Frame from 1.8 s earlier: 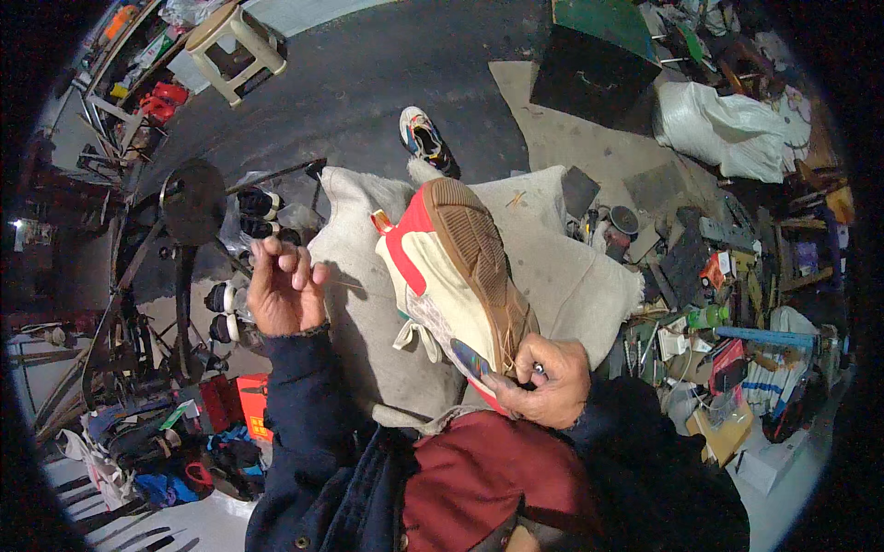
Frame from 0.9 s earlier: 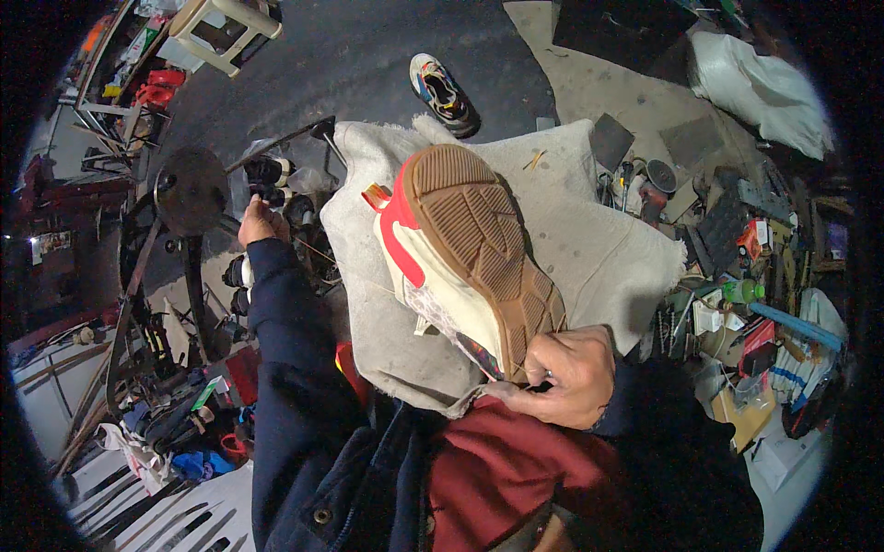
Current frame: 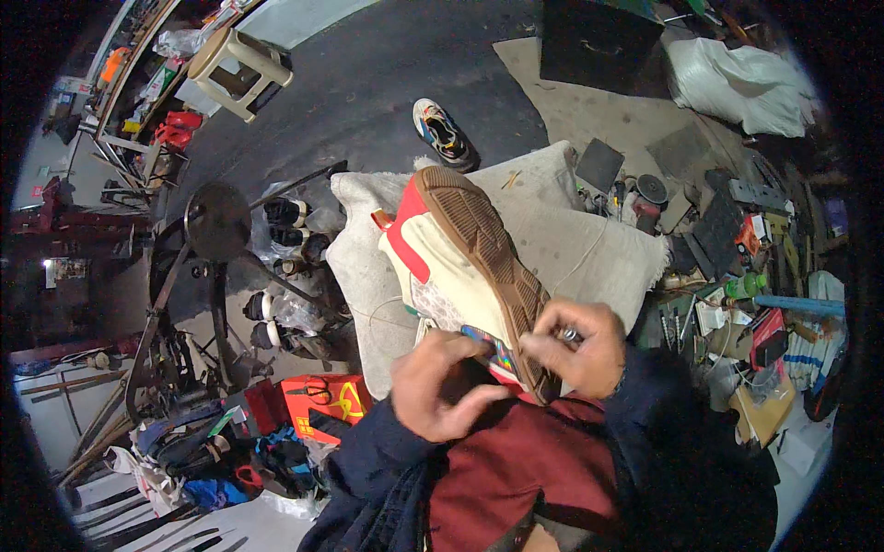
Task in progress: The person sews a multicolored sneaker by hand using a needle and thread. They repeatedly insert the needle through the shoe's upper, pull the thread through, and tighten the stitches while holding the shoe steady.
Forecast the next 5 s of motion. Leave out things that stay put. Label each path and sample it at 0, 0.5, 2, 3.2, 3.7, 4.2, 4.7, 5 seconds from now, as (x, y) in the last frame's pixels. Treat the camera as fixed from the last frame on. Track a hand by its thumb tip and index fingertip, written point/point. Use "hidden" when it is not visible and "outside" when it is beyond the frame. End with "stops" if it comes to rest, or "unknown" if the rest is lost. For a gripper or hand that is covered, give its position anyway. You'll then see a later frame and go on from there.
cream and red sneaker with brown sole: (466, 280) (469, 280) (460, 261) (495, 266) (492, 264) (472, 299) (478, 284) (473, 283)
metal stitching awl needle: (569, 334) (557, 372) (553, 340) (611, 325) (609, 329) (574, 346) (552, 347) (541, 345)
left hand: (492, 384)/(465, 351) (514, 378)/(477, 341) (547, 353)/(503, 327) (447, 322)/(466, 262) (505, 328)/(528, 276) (504, 358)/(507, 310) (512, 340)/(516, 312) (508, 340)/(513, 315)
right hand: (529, 343)/(547, 343) (570, 378)/(547, 343) (580, 346)/(547, 337) (638, 335)/(607, 317) (627, 341)/(599, 320) (592, 352)/(567, 342) (570, 346)/(543, 335) (552, 347)/(536, 339)

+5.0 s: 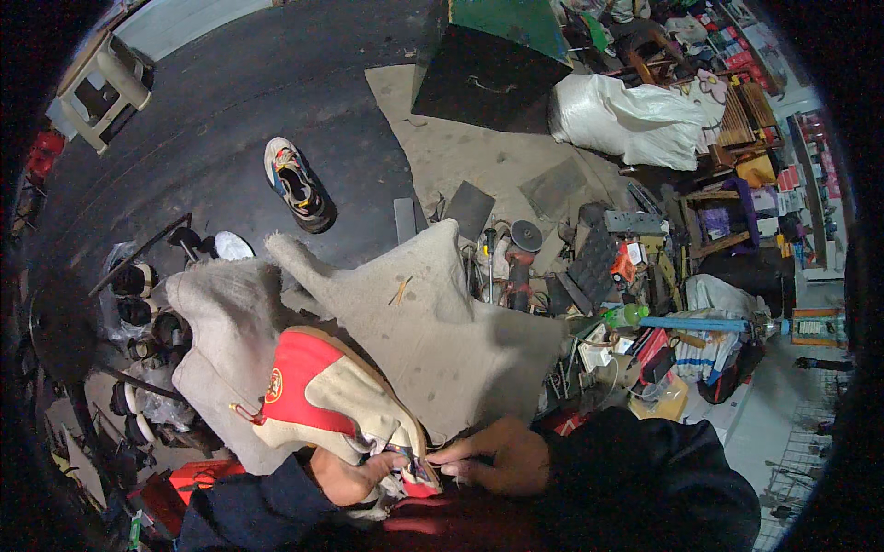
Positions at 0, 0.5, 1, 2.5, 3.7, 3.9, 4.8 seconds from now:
cream and red sneaker with brown sole: (348, 407) (355, 408) (387, 431) (410, 380) (409, 412) (396, 423) (392, 440)
metal stitching awl needle: (438, 466) (450, 454) (475, 435) (497, 397) (491, 404) (483, 415) (468, 434)
tan sewing thread: hidden hidden (234, 405) (323, 458) hidden hidden hidden
left hand: (401, 464)/(400, 436) (399, 461)/(399, 433) (344, 464)/(364, 414) (320, 491)/(313, 473) (337, 442)/(339, 420) (319, 451)/(314, 437) (392, 476)/(389, 433)
right hand: (451, 470)/(429, 457) (455, 457)/(451, 451) (486, 442)/(471, 434) (502, 397)/(491, 395) (498, 408)/(484, 402) (489, 416)/(477, 411) (477, 437)/(461, 431)

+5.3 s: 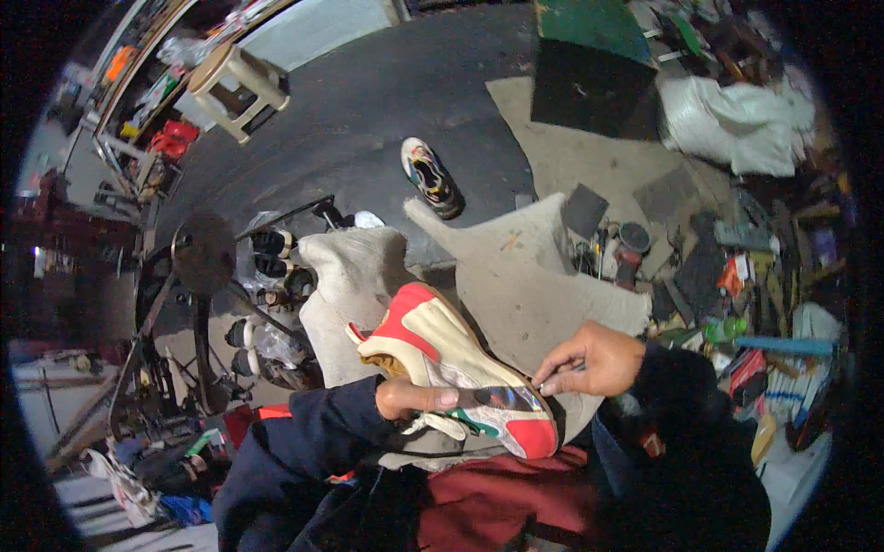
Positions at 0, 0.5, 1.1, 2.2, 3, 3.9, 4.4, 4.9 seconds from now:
cream and red sneaker with brown sole: (456, 370) (467, 365) (479, 358) (454, 366) (459, 372) (456, 367) stops
metal stitching awl needle: (540, 388) (553, 384) (564, 374) (532, 362) (644, 386) (524, 373) (517, 388) (512, 419)
tan sewing thread: hidden (524, 355) hidden (507, 345) (588, 388) (493, 383) (490, 383) (484, 399)
left hand: (455, 399)/(489, 376) (484, 387)/(506, 381) (486, 383)/(492, 389) (432, 390)/(449, 380) (439, 374)/(452, 369) (301, 347)/(323, 358) (227, 306)/(218, 291) (524, 461)/(515, 400)
right hand: (548, 392)/(536, 382) (560, 388)/(550, 377) (561, 390)/(569, 374) (518, 398)/(547, 367) (659, 368)/(659, 390) (499, 410)/(528, 379) (493, 406)/(517, 378) (487, 444)/(485, 437)

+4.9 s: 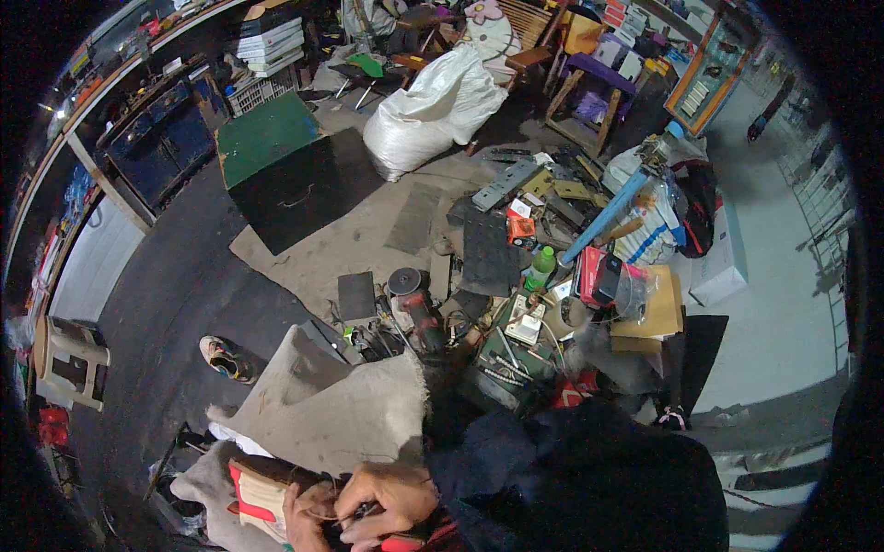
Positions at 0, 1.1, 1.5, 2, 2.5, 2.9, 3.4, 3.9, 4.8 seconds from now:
metal stitching awl needle: (362, 511) (363, 477) (367, 480) (349, 472) (366, 459) (427, 282) (382, 431) (343, 431) (371, 437)
tan sewing thread: (320, 513) (341, 498) (342, 499) (331, 497) (326, 495) (316, 484) (330, 484) (321, 487) (332, 486)
left hand: (385, 535)/(341, 501) (367, 516)/(331, 499) (367, 511)/(354, 502) (340, 513)/(332, 510) (322, 509)/(316, 507) (320, 505)/(315, 504) (320, 505)/(317, 503) (322, 504)/(318, 501) (327, 502)/(319, 500)
right hand: (354, 539)/(360, 534) (363, 490)/(340, 462) (371, 490)/(335, 456) (353, 483)/(330, 460) (370, 478)/(365, 470) (425, 250)/(385, 256) (367, 460)/(378, 454) (328, 455)/(338, 462) (370, 465)/(362, 449)

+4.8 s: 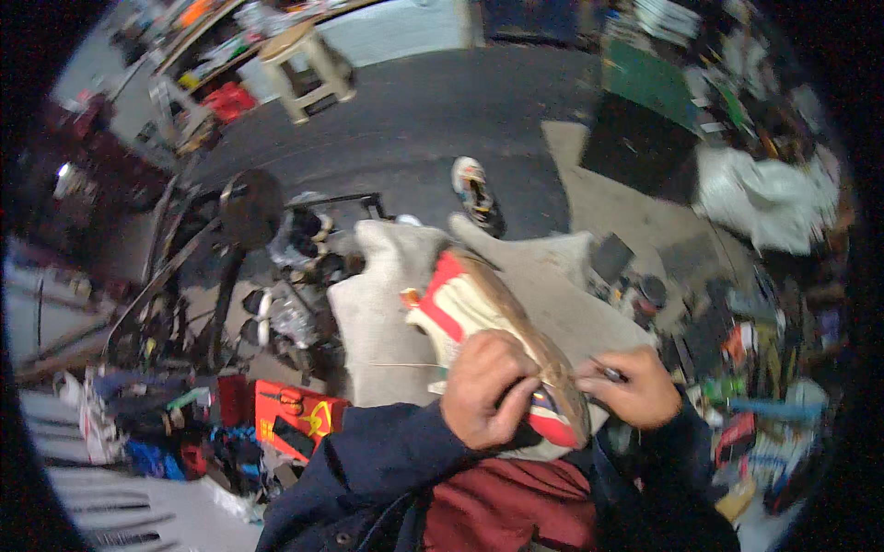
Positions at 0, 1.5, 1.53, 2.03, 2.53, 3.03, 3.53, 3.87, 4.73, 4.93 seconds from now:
cream and red sneaker with brown sole: (495, 334) (542, 318) (542, 319) (498, 330) (492, 331) (496, 323) (474, 304) (479, 289) (475, 301) (474, 300)
metal stitching awl needle: (608, 371) (624, 353) (624, 354) (580, 402) (567, 415) (571, 396) (546, 383) (547, 346) (540, 391) (537, 397)
tan sewing thread: (555, 375) (439, 324) (435, 324) (384, 348) (334, 346) (364, 344) (491, 325) (378, 333) stops
left hand: (530, 381)/(532, 375) (403, 349)/(414, 360) (377, 331)/(396, 352) (317, 280)/(332, 297) (285, 277)/(293, 285) (276, 278)/(289, 295) (502, 432)/(509, 343) (513, 406)/(500, 302) (508, 413)/(495, 315) (513, 412)/(502, 314)
right hand: (583, 388)/(586, 371) (591, 357)/(617, 364) (589, 356)/(615, 364) (535, 413)/(577, 409) (522, 417)/(570, 415) (521, 399)/(561, 405) (516, 379)/(522, 394) (524, 346)/(522, 357) (543, 406)/(525, 366) (546, 412)/(526, 376)

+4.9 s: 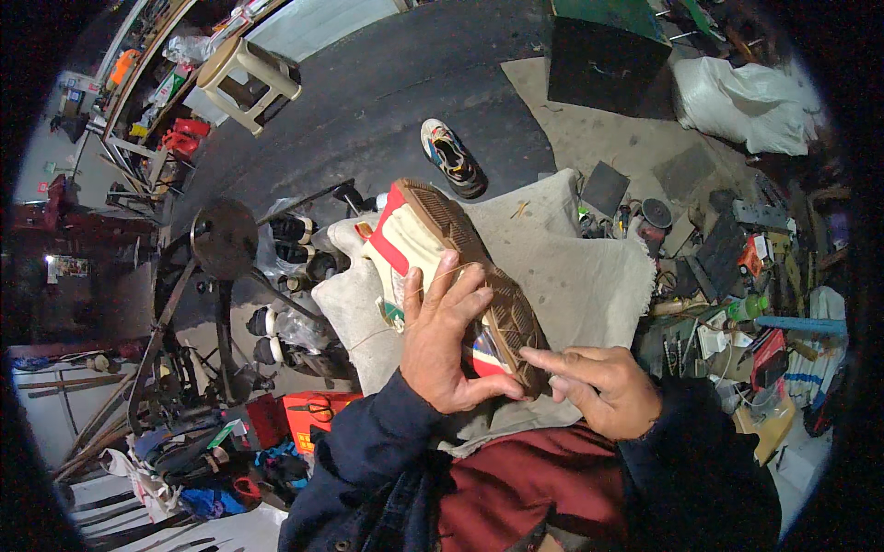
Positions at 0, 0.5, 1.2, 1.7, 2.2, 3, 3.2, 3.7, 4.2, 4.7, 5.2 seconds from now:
cream and red sneaker with brown sole: (456, 280) (440, 272) (429, 270) (426, 272) (485, 269) (514, 267) (512, 269) (512, 266) (520, 266) stops
metal stitching awl needle: (547, 373) (547, 359) (524, 338) (519, 330) (598, 321) (614, 313) (612, 316) (613, 316) (617, 319) stops
tan sewing thread: (370, 337) (370, 337) (370, 337) (370, 337) (336, 288) (287, 209) (315, 240) (252, 202) (348, 211) (451, 227) hidden
left hand: (525, 391)/(490, 288) (529, 378)/(496, 280) (519, 365)/(500, 288) (516, 368)/(492, 270) (237, 295)/(215, 283) (222, 194)/(234, 202) (227, 221)/(235, 229) (143, 177)/(162, 182) (311, 131)/(307, 114) (439, 245)/(452, 239) (444, 197)/(446, 184)
right hand: (560, 386)/(530, 352) (573, 373)/(531, 339) (551, 344)/(516, 333) (537, 332)/(507, 327) (620, 329)/(585, 312) (632, 322)/(605, 304) (629, 322)/(601, 304) (629, 322)/(601, 306) stops

